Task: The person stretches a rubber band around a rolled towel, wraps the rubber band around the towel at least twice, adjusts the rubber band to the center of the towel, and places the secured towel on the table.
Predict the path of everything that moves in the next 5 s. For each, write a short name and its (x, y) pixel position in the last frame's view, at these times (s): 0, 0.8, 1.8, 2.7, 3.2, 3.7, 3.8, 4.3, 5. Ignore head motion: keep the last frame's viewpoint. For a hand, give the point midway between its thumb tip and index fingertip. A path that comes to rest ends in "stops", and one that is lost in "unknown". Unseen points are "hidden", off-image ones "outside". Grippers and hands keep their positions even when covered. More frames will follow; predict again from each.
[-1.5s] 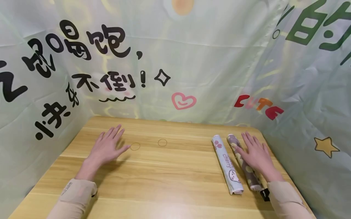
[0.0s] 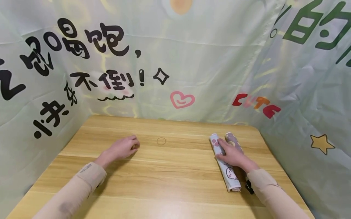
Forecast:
light blue rolled towel with cherry print: (225, 164) (225, 164) (223, 159) (210, 157) (197, 155) (189, 150) (189, 151) (193, 150) (194, 152)
thin yellow rubber band: (135, 145) hidden hidden (147, 140) (161, 140) (168, 136) (167, 136) hidden hidden
left hand: (140, 150) (138, 148) (139, 148) (150, 139) (162, 134) (172, 130) (173, 131) (179, 136) (179, 136)
right hand: (220, 148) (219, 148) (220, 143) (204, 141) (189, 138) (181, 142) (181, 143) (182, 143) (181, 146)

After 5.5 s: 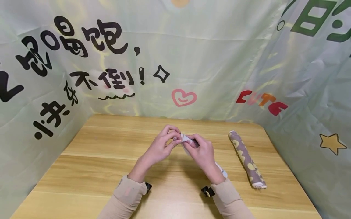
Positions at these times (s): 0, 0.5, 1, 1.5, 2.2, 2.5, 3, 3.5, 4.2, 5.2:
light blue rolled towel with cherry print: (196, 153) (196, 155) (197, 154) (199, 156) (209, 155) (205, 155) (196, 158) (194, 157) (193, 157) (205, 156)
thin yellow rubber band: hidden hidden (179, 134) (167, 132) (172, 138) (173, 134) (174, 130) (180, 135) (181, 141) (192, 163)
left hand: (185, 142) (186, 139) (181, 137) (176, 132) (173, 131) (173, 130) (177, 134) (184, 138) (185, 140) (199, 169)
right hand: (188, 141) (193, 137) (197, 136) (196, 136) (209, 131) (204, 133) (190, 140) (186, 142) (188, 142) (205, 132)

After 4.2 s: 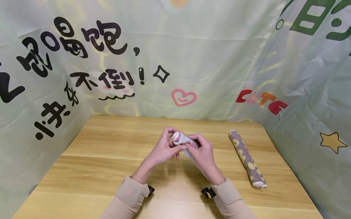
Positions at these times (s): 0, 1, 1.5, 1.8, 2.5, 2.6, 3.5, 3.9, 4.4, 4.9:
light blue rolled towel with cherry print: (193, 157) (205, 156) (202, 157) (204, 157) (203, 156) (202, 156) (193, 160) (195, 161) (197, 155) (198, 156)
thin yellow rubber band: (180, 141) (191, 162) (193, 151) (191, 156) (186, 143) (182, 143) (174, 139) (179, 140) (182, 141) (184, 139)
left hand: (185, 140) (199, 168) (202, 152) (200, 157) (190, 139) (188, 139) (186, 145) (190, 150) (191, 146) (189, 135)
right hand: (188, 142) (205, 132) (200, 133) (203, 132) (208, 130) (205, 132) (182, 151) (185, 149) (192, 140) (193, 139)

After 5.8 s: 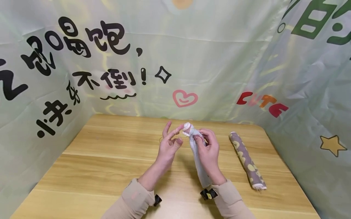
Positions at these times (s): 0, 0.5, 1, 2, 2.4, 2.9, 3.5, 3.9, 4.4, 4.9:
light blue rolled towel with cherry print: (199, 157) (197, 160) (195, 162) (200, 164) (199, 158) (198, 156) (197, 151) (199, 153) (193, 160) (181, 173)
thin yellow rubber band: (182, 136) (186, 138) (189, 144) (197, 156) (195, 150) (179, 140) (178, 140) (176, 145) (180, 138) (174, 144)
left hand: (186, 133) (195, 147) (191, 143) (208, 159) (200, 152) (186, 137) (188, 144) (184, 148) (184, 137) (177, 139)
right hand: (199, 134) (195, 137) (189, 141) (198, 137) (207, 133) (200, 136) (189, 145) (186, 148) (188, 142) (185, 145)

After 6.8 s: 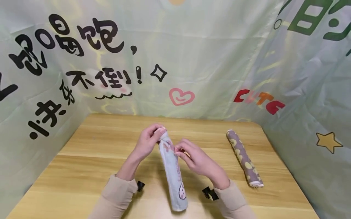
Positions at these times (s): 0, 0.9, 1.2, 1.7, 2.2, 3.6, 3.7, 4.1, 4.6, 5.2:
light blue rolled towel with cherry print: (173, 168) (175, 176) (176, 174) (174, 172) (177, 175) (179, 176) (179, 176) (183, 177) (182, 175) (173, 168)
thin yellow rubber band: hidden (173, 146) (178, 144) (183, 145) (183, 147) (183, 148) (183, 148) (185, 149) (188, 147) (188, 144)
left hand: (170, 132) (177, 138) (178, 139) (182, 145) (184, 146) (180, 148) (179, 149) (179, 153) (182, 154) (187, 145)
right hand: (179, 154) (181, 142) (182, 139) (188, 141) (189, 141) (188, 141) (187, 142) (189, 141) (194, 138) (196, 133)

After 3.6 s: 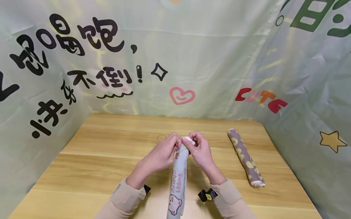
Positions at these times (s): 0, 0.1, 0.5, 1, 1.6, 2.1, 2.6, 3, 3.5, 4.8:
light blue rolled towel with cherry print: (179, 175) (179, 176) (184, 177) (182, 174) (173, 168) (174, 166) (181, 172) (183, 175) (182, 177) (176, 171)
thin yellow rubber band: (184, 147) (184, 147) (185, 148) (188, 146) (188, 144) (189, 142) (193, 148) (190, 150) (189, 151) (186, 149)
left hand: (180, 148) (179, 148) (180, 153) (183, 153) (187, 145) (189, 146) (191, 148) (190, 150) (188, 151) (182, 148)
right hand: (188, 141) (188, 141) (189, 140) (194, 138) (196, 132) (194, 131) (196, 139) (193, 140) (192, 140) (192, 138)

